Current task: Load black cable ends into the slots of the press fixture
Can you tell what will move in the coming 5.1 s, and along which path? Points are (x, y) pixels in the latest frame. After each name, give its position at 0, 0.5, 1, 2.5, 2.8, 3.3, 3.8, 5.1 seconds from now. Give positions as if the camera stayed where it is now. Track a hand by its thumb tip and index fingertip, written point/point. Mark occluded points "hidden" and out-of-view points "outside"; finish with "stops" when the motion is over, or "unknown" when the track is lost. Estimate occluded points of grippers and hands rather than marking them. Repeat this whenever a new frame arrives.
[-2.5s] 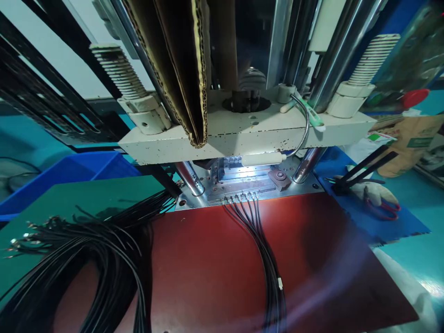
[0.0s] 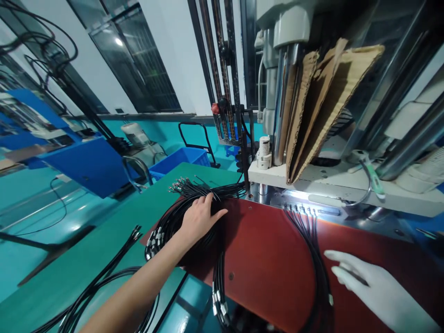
thin bundle of black cables: (222, 236) (219, 225) (219, 226) (219, 223) (219, 221) stops
thin metal pick tool: (355, 275) (332, 259) stops
left hand: (224, 207)/(213, 195) (219, 200)/(218, 188) (234, 192)/(237, 185) (234, 176)/(234, 177) (235, 183)/(235, 179) (290, 212)/(294, 204) (294, 214)/(293, 202) (295, 211)/(298, 206)
right hand: (337, 269)/(331, 258) (318, 253)/(311, 244) stops

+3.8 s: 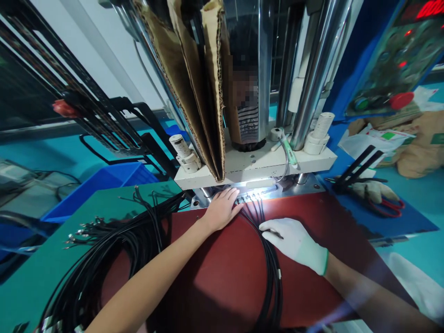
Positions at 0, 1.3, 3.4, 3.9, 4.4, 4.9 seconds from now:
left hand: (242, 204)/(240, 192) (242, 202)/(245, 195) (218, 278)/(220, 257) outside outside (238, 223)/(242, 207)

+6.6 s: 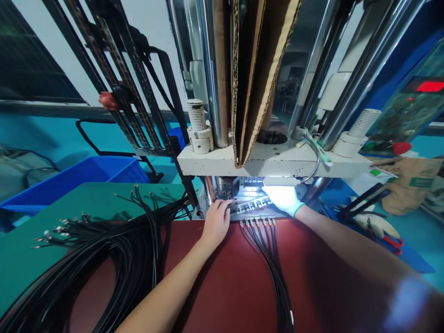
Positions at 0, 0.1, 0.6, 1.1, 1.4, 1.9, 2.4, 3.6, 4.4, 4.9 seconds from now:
translucent plastic molding runner: (251, 204) (250, 207) (250, 210) (240, 210) (240, 209) (358, 235) hidden hidden hidden hidden
thin metal pick tool: hidden hidden hidden hidden hidden (365, 226) outside hidden hidden hidden
left hand: (228, 209)/(233, 202) (228, 210)/(233, 206) (228, 209)/(232, 209) (228, 209)/(232, 210) (229, 209)/(233, 209) (229, 209)/(232, 210) (233, 214)/(233, 215) (246, 206)/(248, 210) (248, 204)/(244, 210) (246, 207)/(244, 211)
right hand: (264, 190)/(267, 191) (266, 195)/(267, 198) (266, 205)/(270, 206) (234, 210)/(236, 213) (243, 206)/(243, 207) (365, 235)/(366, 235) outside (267, 205)/(265, 203) stops

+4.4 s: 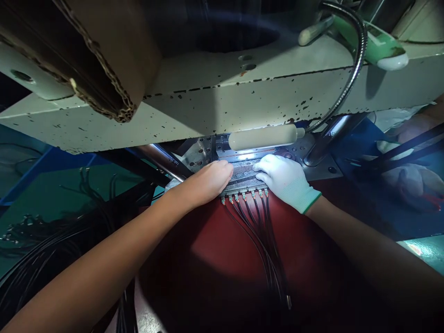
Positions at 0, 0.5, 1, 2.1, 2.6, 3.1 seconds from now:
left hand: (231, 174)/(227, 182) (227, 179)/(225, 184) (203, 195)/(210, 199) (241, 177)/(239, 184) (241, 193)/(244, 188) (240, 186)/(241, 185)
right hand: (256, 173)/(256, 171) (256, 174)/(256, 172) (257, 174)/(256, 172) (261, 173)/(256, 171) (261, 173)/(256, 169) (302, 176)/(294, 176)

